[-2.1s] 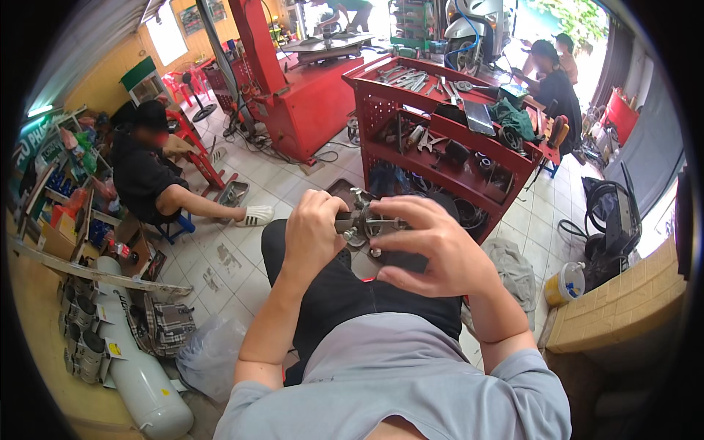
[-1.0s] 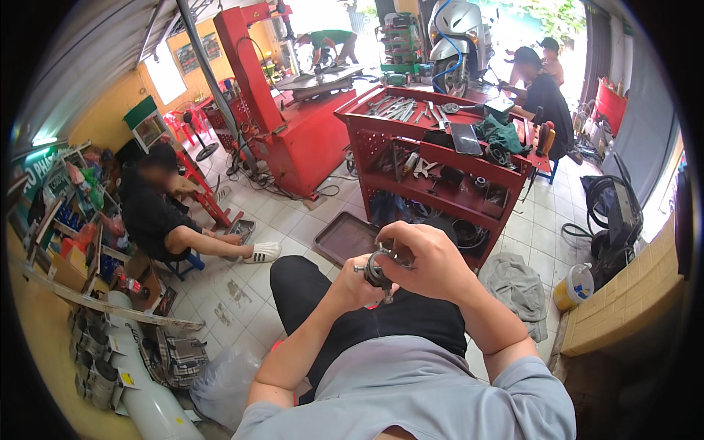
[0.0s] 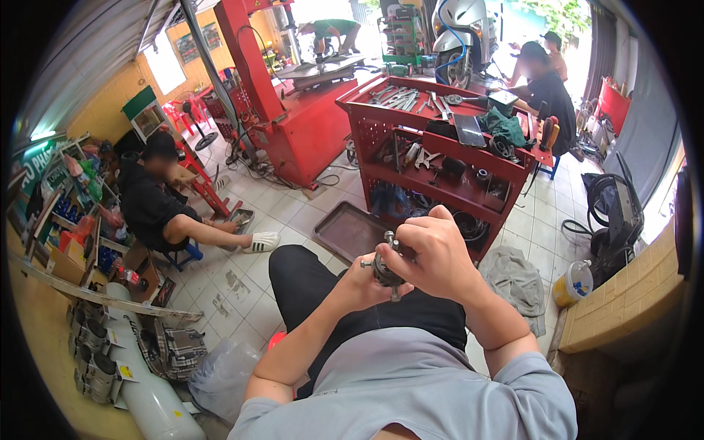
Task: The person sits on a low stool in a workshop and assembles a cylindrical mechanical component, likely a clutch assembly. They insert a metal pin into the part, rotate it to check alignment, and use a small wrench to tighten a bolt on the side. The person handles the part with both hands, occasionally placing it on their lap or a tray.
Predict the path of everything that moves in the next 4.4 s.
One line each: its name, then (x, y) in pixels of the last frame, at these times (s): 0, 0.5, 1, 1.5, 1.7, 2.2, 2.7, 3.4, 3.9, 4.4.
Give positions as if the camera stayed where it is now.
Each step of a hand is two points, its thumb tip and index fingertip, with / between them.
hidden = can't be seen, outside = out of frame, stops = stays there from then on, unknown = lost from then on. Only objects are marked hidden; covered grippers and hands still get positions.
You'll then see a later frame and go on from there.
left hand: (408, 291)/(404, 266) (379, 276)/(375, 237) (362, 236)/(359, 230) (395, 288)/(393, 240) (337, 212)/(334, 205) (377, 258)/(374, 234) (392, 288)/(388, 240) (348, 229)/(346, 218) (389, 289)/(385, 236) (391, 286)/(390, 239)

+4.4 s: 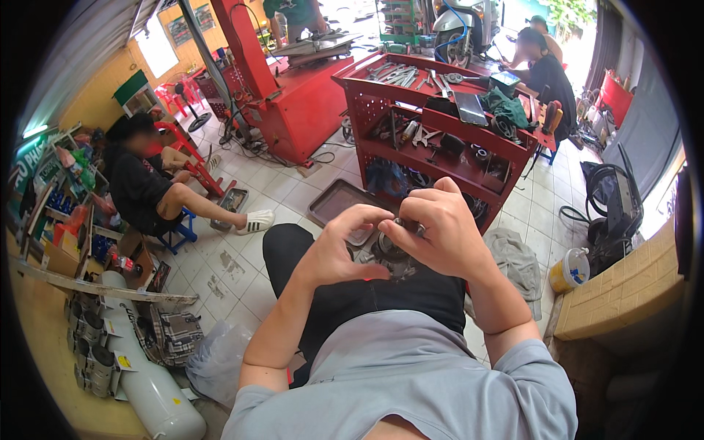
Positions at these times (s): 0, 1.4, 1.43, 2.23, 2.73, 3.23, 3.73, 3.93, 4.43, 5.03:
cylindrical metal assembly with central rod: (393, 251) (392, 256) (391, 256) (388, 253) (394, 256) (395, 255) (396, 250) (399, 252) (386, 248) (366, 230)
left hand: (389, 268)/(388, 218) (367, 279)/(384, 223) (367, 280)/(384, 223) (349, 214)/(353, 198) (383, 293)/(393, 217) (386, 269)/(385, 200) (355, 248)/(371, 195) (368, 282)/(384, 201) (400, 273)/(398, 254) (374, 251)/(364, 230)
right hand: (388, 229)/(413, 229) (388, 233)/(411, 232) (387, 233)/(410, 232) (388, 227)/(415, 227) (387, 236)/(408, 231) (390, 229)/(413, 227) (393, 221)/(418, 222) (395, 222)/(417, 223) (396, 223)/(410, 219) (399, 221)/(387, 205)

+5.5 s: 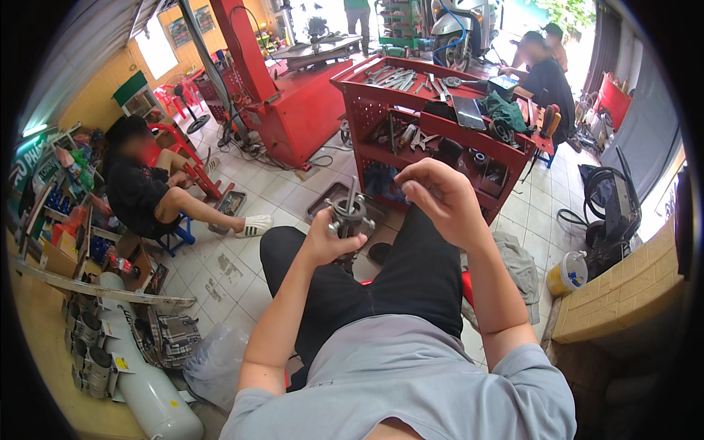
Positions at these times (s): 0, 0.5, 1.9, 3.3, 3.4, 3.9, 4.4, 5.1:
cylindrical metal assembly with central rod: (350, 218) (339, 186) (370, 203) (347, 218) (346, 217) (349, 218) stops
left hand: (364, 236)/(359, 221) (350, 180)/(350, 183) (375, 200)/(371, 203) (358, 216)/(353, 213) (357, 214)/(353, 213) (355, 214)/(355, 214) stops
right hand: (404, 187)/(399, 176) (358, 167)/(354, 163) (374, 210)/(378, 218) (355, 196)/(357, 198) (355, 195)/(357, 200) (360, 200)/(362, 205) (361, 208)/(361, 209) (362, 206)/(362, 205)

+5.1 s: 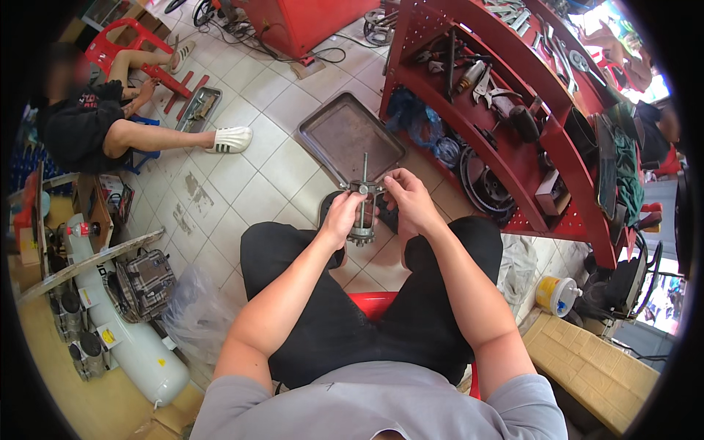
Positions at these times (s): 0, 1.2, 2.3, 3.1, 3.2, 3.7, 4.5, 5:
cylindrical metal assembly with central rod: (363, 206) (363, 207) (364, 172) (362, 162) stops
small silver bolt: (382, 188) (382, 189) (380, 153) (376, 144) stops
left hand: (364, 193)/(372, 196) (362, 192)/(372, 199) (362, 159)/(373, 167) (359, 149)/(368, 155) stops
right hand: (385, 186)/(384, 179) (384, 185)/(382, 178) (382, 149)/(379, 147) (381, 134)/(381, 142) (378, 137)/(381, 147) (376, 137)/(380, 141) stops

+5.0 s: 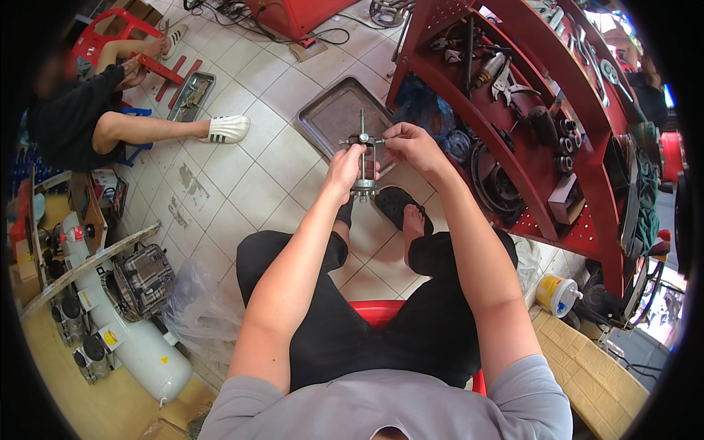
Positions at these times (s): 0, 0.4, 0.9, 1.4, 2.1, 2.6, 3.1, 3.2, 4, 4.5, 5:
left hand: (362, 146)/(371, 153) (362, 146)/(371, 154) (364, 147)/(371, 154) (363, 147)/(371, 154) (363, 147)/(371, 154) (362, 146)/(370, 154) (362, 146)/(370, 154) (366, 148)/(371, 155) (384, 168)/(373, 161) stops

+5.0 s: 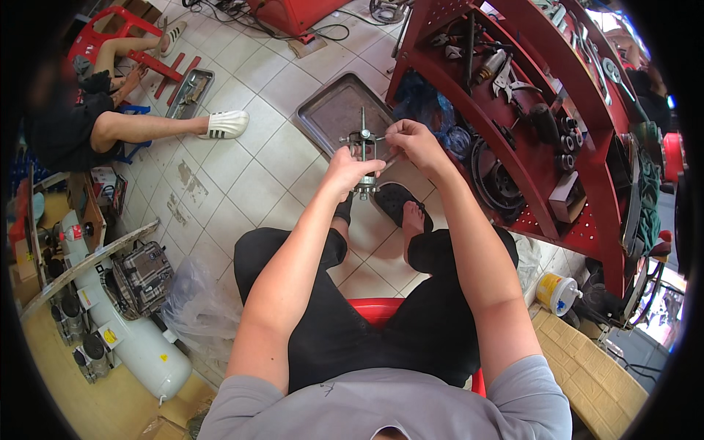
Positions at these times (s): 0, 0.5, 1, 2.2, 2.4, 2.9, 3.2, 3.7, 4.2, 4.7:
cylindrical metal assembly with central rod: (364, 156) (363, 155) (363, 156) (363, 156) (364, 156) (348, 147) stops
left hand: (382, 165)/(371, 158) (382, 163)/(371, 156) (383, 164)/(370, 155) (382, 164)/(371, 156) (381, 164)/(370, 154) (367, 148)/(351, 143) (364, 145)/(349, 140) (365, 146)/(352, 142) (364, 143)/(362, 135) (366, 144)/(362, 133)

